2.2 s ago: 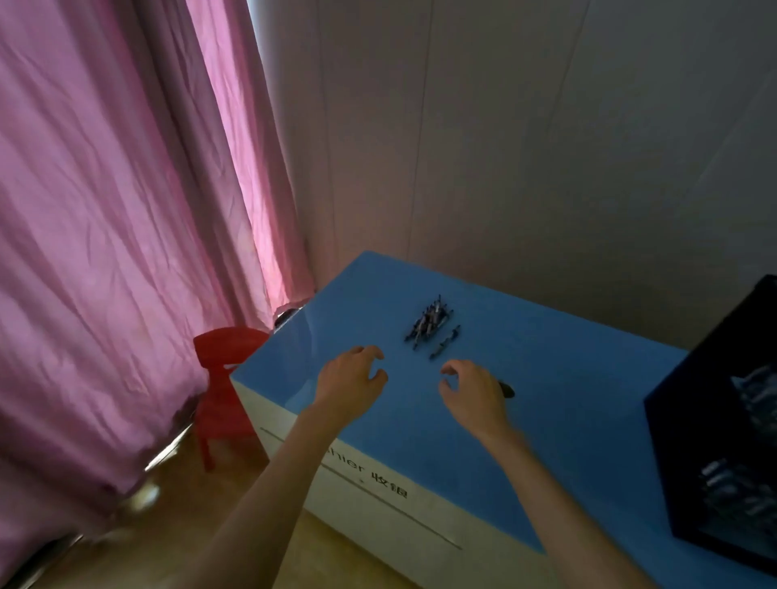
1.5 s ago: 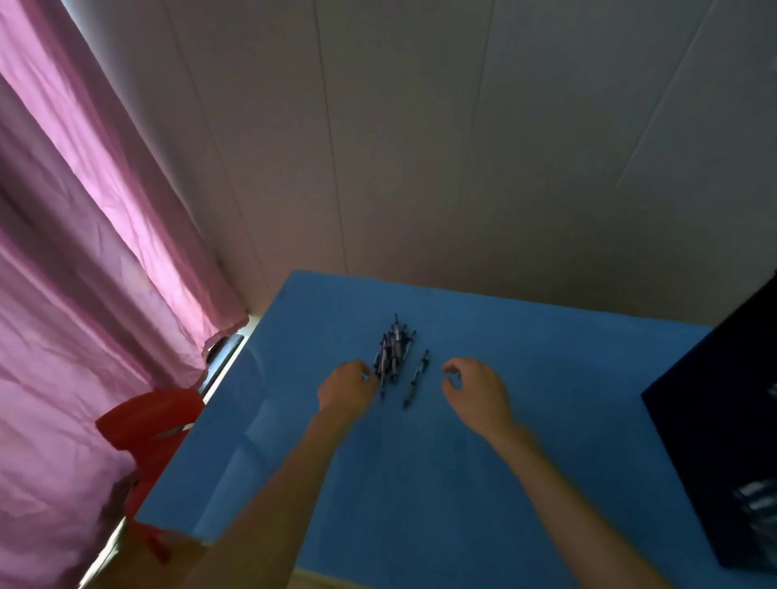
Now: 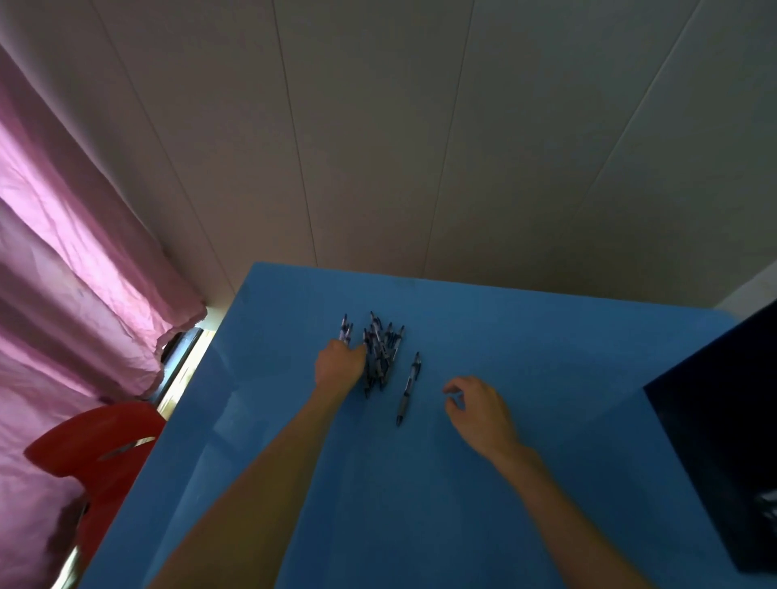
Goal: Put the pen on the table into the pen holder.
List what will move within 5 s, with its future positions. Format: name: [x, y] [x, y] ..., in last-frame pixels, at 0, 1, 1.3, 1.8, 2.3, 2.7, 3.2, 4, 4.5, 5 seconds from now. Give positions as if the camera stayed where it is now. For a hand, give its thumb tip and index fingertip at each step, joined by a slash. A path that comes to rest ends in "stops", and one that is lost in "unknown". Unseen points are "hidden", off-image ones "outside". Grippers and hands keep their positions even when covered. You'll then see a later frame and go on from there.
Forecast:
bunch of black gel pens: [347, 336] [331, 330] [361, 331] [343, 320] [345, 342] [344, 343] [411, 378] outside outside outside
left hand: [362, 346]/[350, 358] [337, 348]/[325, 352] [377, 346]/[355, 354] [358, 327]/[354, 323] [364, 338]/[352, 356] [359, 347]/[359, 360] [426, 398]/[413, 412] outside outside outside
right hand: [451, 394]/[447, 387] [461, 399]/[456, 393] [460, 396]/[455, 391] [449, 385]/[443, 378] [447, 386]/[441, 378] [449, 393]/[443, 384] [474, 429]/[468, 419] outside outside outside

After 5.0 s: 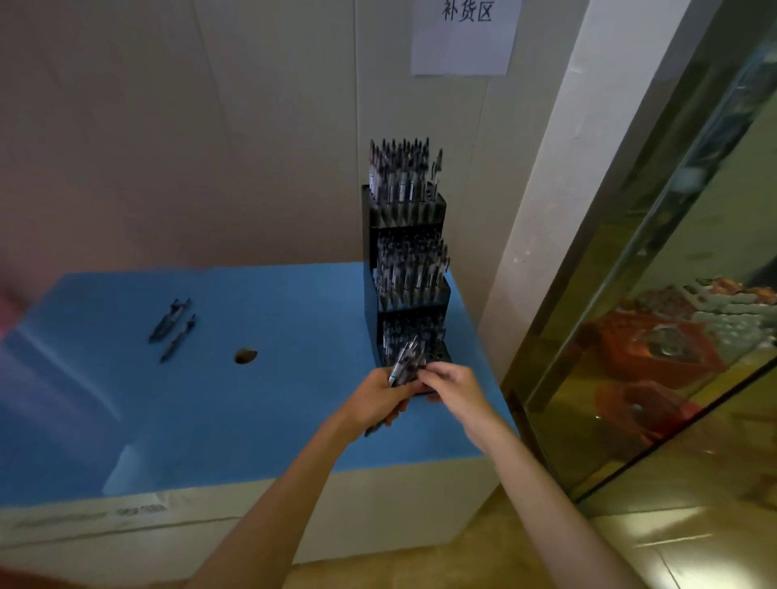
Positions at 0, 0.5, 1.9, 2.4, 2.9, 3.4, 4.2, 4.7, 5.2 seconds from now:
bunch of black gel pens: [404, 364] [407, 342] [381, 335] [400, 334] [413, 334] [390, 333] [385, 330] [391, 335] [367, 350]
black gel pen: hidden hidden hidden hidden hidden [452, 306] [445, 344] hidden hidden
left hand: [427, 380]/[410, 400] [426, 353]/[419, 370] [397, 346]/[381, 360] [416, 345]/[411, 359] [426, 348]/[423, 357] [405, 342]/[393, 360] [398, 342]/[381, 356] [406, 346]/[399, 362] [380, 369]/[362, 375]
right hand: [419, 372]/[412, 375] [424, 339]/[422, 337] [432, 341]/[450, 355] [421, 330]/[419, 333] [427, 328]/[423, 330] [462, 290]/[461, 292] [444, 334]/[454, 348] [409, 331]/[402, 332] [405, 316]/[402, 318]

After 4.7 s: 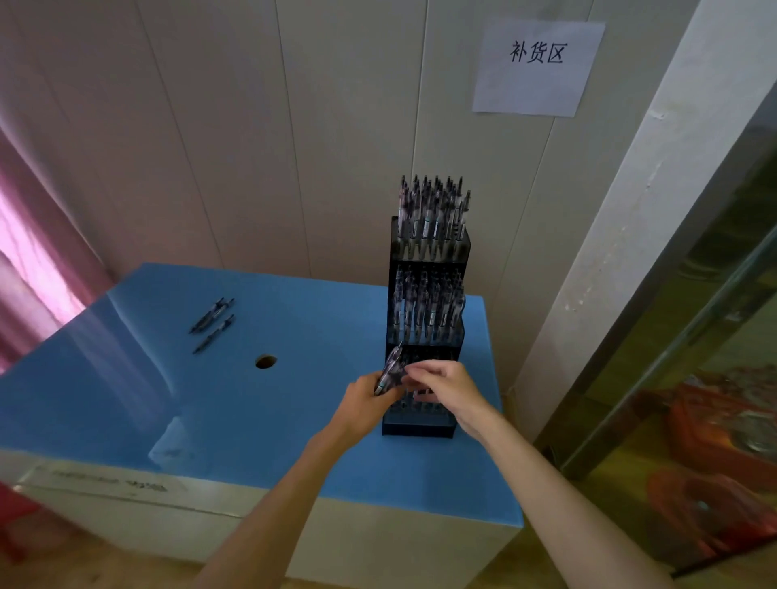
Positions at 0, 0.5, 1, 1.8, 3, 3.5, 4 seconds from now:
bunch of black gel pens: [390, 370] [365, 381] [350, 373] [356, 370] [364, 378] [359, 372] [367, 372]
black gel pen: hidden [391, 370] [398, 374] [393, 391] hidden hidden hidden
black gel pen: hidden hidden hidden hidden [407, 366] [416, 384] [406, 388]
left hand: [404, 385]/[392, 400] [374, 402]/[353, 405] [358, 399]/[339, 402] [362, 394]/[345, 397] [368, 394]/[351, 399] [357, 382]/[343, 391] [365, 381]/[350, 391]
right hand: [410, 370]/[403, 369] [407, 353]/[405, 355] [399, 366]/[402, 365] [392, 391]/[395, 399] [420, 354]/[416, 356] [408, 381]/[421, 392] [401, 383]/[414, 397]

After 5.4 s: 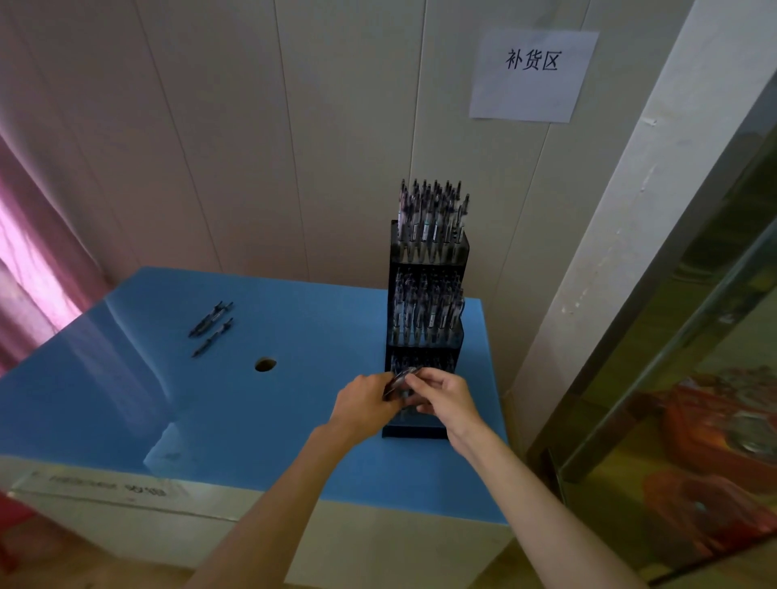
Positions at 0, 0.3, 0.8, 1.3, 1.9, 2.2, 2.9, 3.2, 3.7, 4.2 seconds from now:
bunch of black gel pens: [399, 381] [424, 373] [426, 385] [419, 396] hidden hidden hidden hidden hidden hidden
left hand: [398, 395]/[389, 399] [382, 402]/[373, 404] [377, 391]/[375, 383] [378, 387]/[378, 379] [354, 383]/[350, 367] [286, 385]/[280, 366] [120, 367]/[125, 347] [147, 354]/[150, 340] [190, 330]/[176, 323] [219, 331]/[201, 319]
right hand: [409, 377]/[405, 378] [441, 359]/[437, 366] [425, 374]/[428, 378] [420, 395]/[432, 410] [373, 397]/[369, 390] [317, 392]/[316, 380] [193, 377]/[204, 365] [204, 363]/[212, 354] [219, 328]/[227, 322] [230, 333]/[238, 328]

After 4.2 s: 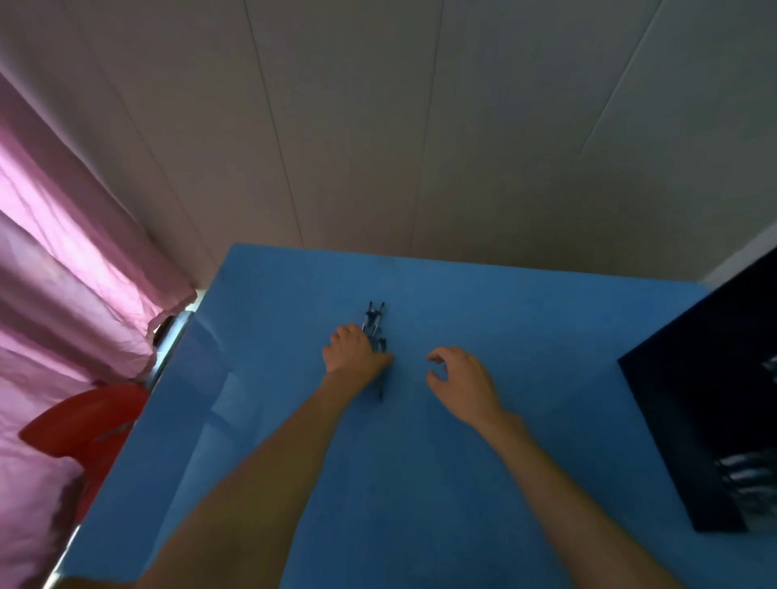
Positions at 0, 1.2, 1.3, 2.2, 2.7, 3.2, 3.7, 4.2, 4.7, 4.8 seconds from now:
small bunch of black gel pens: [375, 334] [316, 331] [324, 335] [335, 338] [362, 336] [490, 386] outside outside outside outside
left hand: [391, 356]/[353, 334] [321, 325]/[324, 342] [328, 329]/[328, 344] [343, 340]/[335, 359] [358, 353]/[353, 365] [466, 405]/[455, 412] [744, 584]/outside outside outside outside
right hand: [430, 372]/[431, 359] [405, 356]/[400, 347] [401, 359]/[396, 350] [409, 372]/[404, 363] [426, 378]/[421, 370] [537, 437]/[529, 426] outside outside outside outside

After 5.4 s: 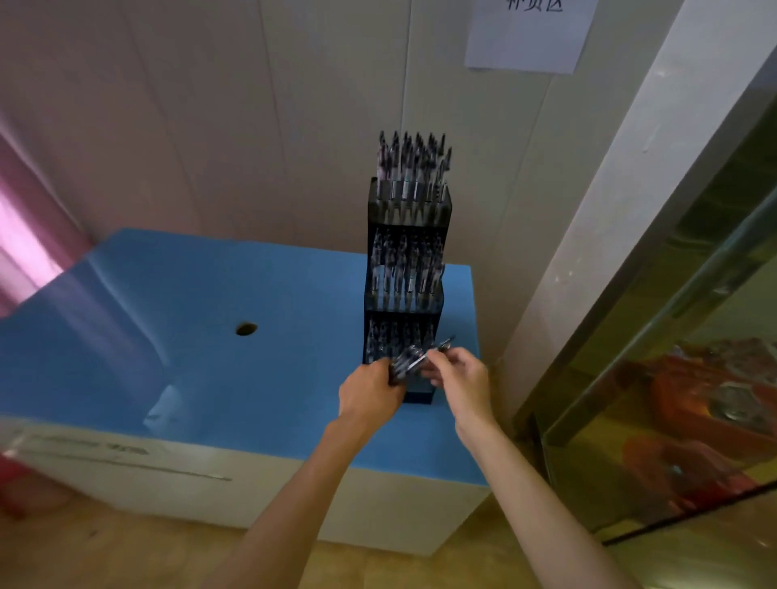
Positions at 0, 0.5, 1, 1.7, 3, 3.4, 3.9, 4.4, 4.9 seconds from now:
small bunch of black gel pens: [406, 363] [371, 344] [377, 337] [400, 340] [376, 342] [380, 340] [397, 340] [421, 337] [440, 345]
black gel pen: [429, 353] [419, 344] [406, 363] hidden hidden hidden hidden hidden hidden
black gel pen: hidden hidden hidden hidden [422, 346] [418, 365] hidden hidden hidden
left hand: [395, 382]/[388, 384] [360, 364]/[354, 373] [365, 357]/[359, 364] [395, 351]/[386, 362] [361, 357]/[352, 365] [364, 353]/[357, 361] [382, 352]/[374, 362] [389, 355]/[380, 362] [372, 344]/[371, 341]
right hand: [430, 353]/[428, 360] [419, 341]/[423, 339] [402, 356]/[407, 358] [404, 342]/[402, 347] [420, 344]/[425, 354] [417, 364]/[422, 380] [412, 344]/[408, 343] [438, 327]/[434, 329] [442, 336]/[444, 337]

